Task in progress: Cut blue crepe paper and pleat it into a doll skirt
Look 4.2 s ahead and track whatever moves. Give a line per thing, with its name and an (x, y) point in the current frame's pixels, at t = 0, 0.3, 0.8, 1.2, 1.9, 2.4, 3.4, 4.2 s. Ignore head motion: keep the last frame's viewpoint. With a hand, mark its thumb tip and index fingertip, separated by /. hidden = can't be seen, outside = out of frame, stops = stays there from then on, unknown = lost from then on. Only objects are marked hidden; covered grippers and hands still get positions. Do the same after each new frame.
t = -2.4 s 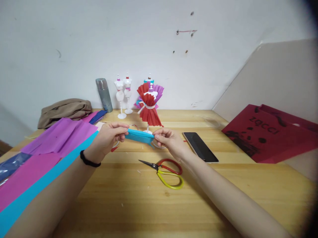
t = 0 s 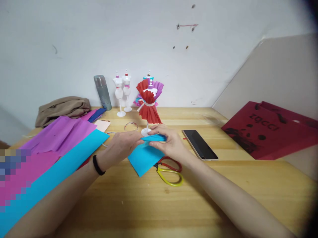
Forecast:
blue crepe paper strip with purple edge: (146, 154) (146, 154) (139, 150) (140, 147) (146, 162) (144, 164) stops
left hand: (143, 140)/(140, 142) (143, 139)/(139, 143) (135, 134)/(135, 137) (133, 129)/(135, 129) (135, 126)/(139, 125) (137, 126)/(140, 135) (138, 136)/(141, 133) (137, 142)/(142, 133)
right hand: (149, 143)/(148, 135) (152, 138)/(153, 138) (153, 135)/(153, 134) (155, 132)/(154, 129) (161, 128)/(159, 125) (156, 136)/(154, 133) (158, 138)/(152, 136) (161, 145)/(149, 143)

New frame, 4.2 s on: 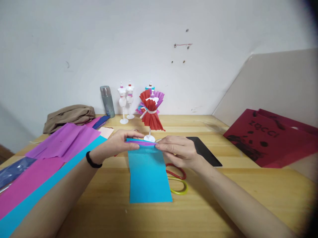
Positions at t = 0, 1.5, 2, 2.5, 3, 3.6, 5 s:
blue crepe paper strip with purple edge: (149, 171) (149, 171) (149, 171) (150, 170) (150, 170) (149, 169) (151, 164)
left hand: (141, 147)/(146, 139) (141, 145)/(143, 144) (141, 142)/(148, 140) (142, 141)/(146, 139) (142, 140)/(141, 146) (141, 139)/(140, 145) (141, 139)/(146, 133)
right hand: (164, 150)/(154, 147) (165, 152)/(155, 149) (164, 150)/(155, 148) (165, 147)/(157, 144) (163, 148)/(156, 144) (157, 139)/(155, 138) (162, 134)/(168, 139)

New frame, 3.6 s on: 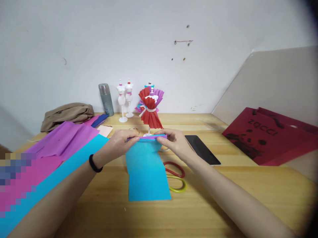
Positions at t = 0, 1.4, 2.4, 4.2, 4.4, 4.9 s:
left hand: (140, 137)/(139, 143) (140, 138)/(145, 131) (139, 133)/(142, 129) unknown
right hand: (156, 138)/(154, 137) (162, 133)/(167, 137) (159, 134)/(164, 138) (159, 135)/(162, 140) (159, 136)/(161, 141) (154, 143)/(159, 148)

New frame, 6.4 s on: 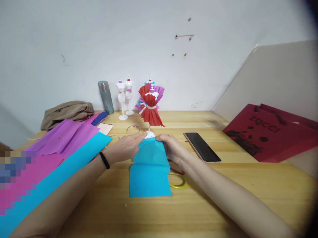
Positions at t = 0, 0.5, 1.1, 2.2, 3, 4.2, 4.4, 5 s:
blue crepe paper strip with purple edge: (150, 167) (150, 165) (149, 164) (149, 164) (148, 163) (150, 163) (149, 162) (148, 161)
right hand: (155, 139)/(159, 141) (157, 137)/(156, 137) (157, 135)/(152, 134) (156, 136)/(153, 136) (156, 136)/(154, 138) (160, 135)/(160, 139) (159, 134)/(159, 138) (159, 131)/(160, 134)

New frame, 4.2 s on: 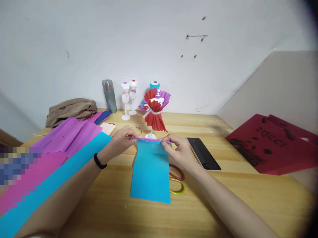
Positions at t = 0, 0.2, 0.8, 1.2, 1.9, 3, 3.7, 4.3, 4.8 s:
left hand: (136, 139)/(137, 140) (136, 138)/(136, 139) (142, 138)/(139, 140) (142, 140)/(141, 141) (143, 140)/(140, 141) (142, 140)/(138, 139) (138, 136)/(142, 135) (138, 136)/(141, 137) (138, 138)/(137, 140)
right hand: (163, 142)/(162, 146) (162, 142)/(161, 145) (162, 138)/(163, 140) (163, 135)/(163, 138) (163, 137)/(166, 137) (162, 139)/(166, 139) (161, 138)/(165, 138) (162, 138)/(161, 137) (162, 138)/(162, 138)

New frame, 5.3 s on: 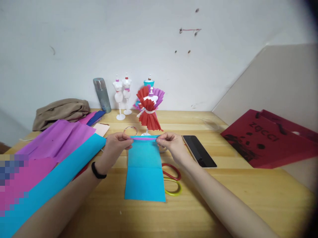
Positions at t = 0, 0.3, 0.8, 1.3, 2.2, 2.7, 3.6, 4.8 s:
left hand: (135, 140)/(131, 141) (135, 140)/(130, 141) (135, 141)/(129, 143) (133, 140)/(133, 137) (133, 144)/(132, 143) (132, 144)/(130, 144) (145, 158)/(147, 146) (141, 156)/(148, 146)
right hand: (155, 139)/(158, 141) (155, 140)/(159, 142) (155, 141)/(160, 143) (155, 140)/(156, 137) (154, 142)/(156, 144) (154, 146)/(154, 144) (155, 147)/(153, 145) (152, 149)/(150, 148)

